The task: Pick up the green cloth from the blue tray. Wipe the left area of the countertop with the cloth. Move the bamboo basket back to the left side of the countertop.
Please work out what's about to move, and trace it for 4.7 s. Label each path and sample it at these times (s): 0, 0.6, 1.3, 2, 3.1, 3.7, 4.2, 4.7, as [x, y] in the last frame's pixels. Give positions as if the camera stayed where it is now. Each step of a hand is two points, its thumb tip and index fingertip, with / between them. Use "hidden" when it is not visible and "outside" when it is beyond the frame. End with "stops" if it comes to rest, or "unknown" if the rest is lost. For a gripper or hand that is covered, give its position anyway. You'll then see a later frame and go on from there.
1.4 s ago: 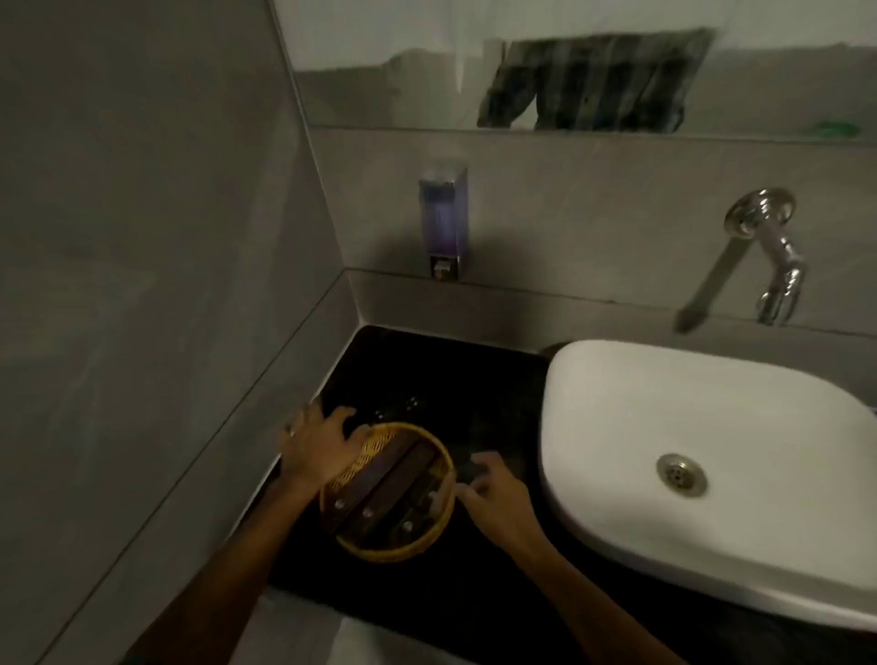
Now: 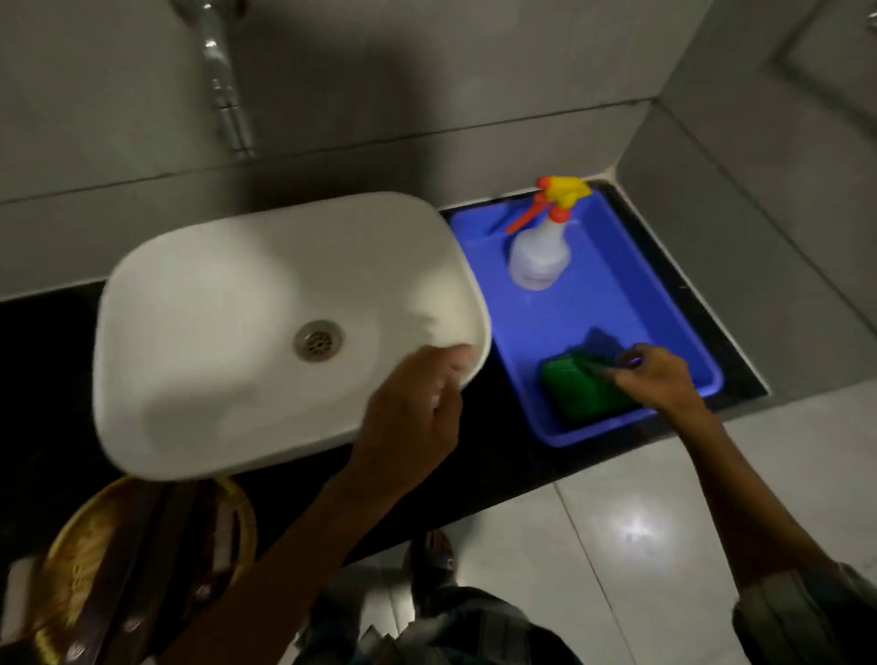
round bamboo basket with dark brown items: [144, 576] [144, 576] [144, 576] [144, 576] [144, 576] [144, 576] [118, 566] outside
folded green cloth: [586, 385] [588, 357] outside outside outside outside outside outside
left hand: [451, 375]/[469, 351] [566, 398]/[567, 372] outside outside [33, 344]/[25, 320] [23, 428]/[42, 399] outside outside
right hand: [596, 372]/[616, 370] [578, 367]/[590, 355] outside [96, 386]/[125, 350] [108, 378]/[131, 349] [76, 461]/[68, 404] [163, 548]/[193, 500] outside

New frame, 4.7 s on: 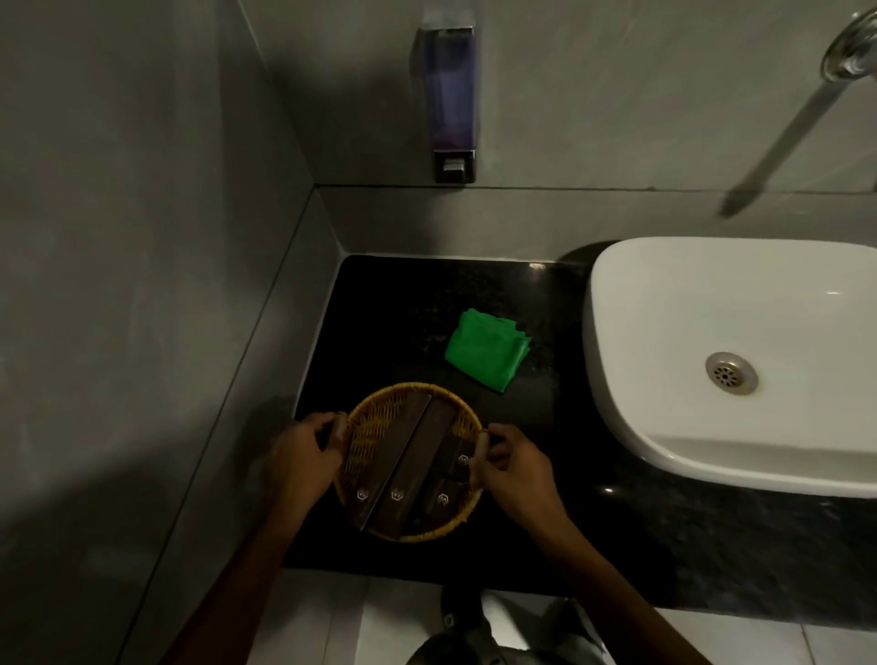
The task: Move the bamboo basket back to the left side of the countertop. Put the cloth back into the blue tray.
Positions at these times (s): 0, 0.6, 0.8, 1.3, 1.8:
folded green cloth: [488, 350] [501, 348] [517, 321] outside outside
left hand: [343, 416]/[334, 400] [495, 343]/[472, 339] [528, 310]/[502, 304] outside outside
right hand: [477, 450]/[489, 425] [636, 450]/[646, 431] [677, 431]/[679, 419] outside outside

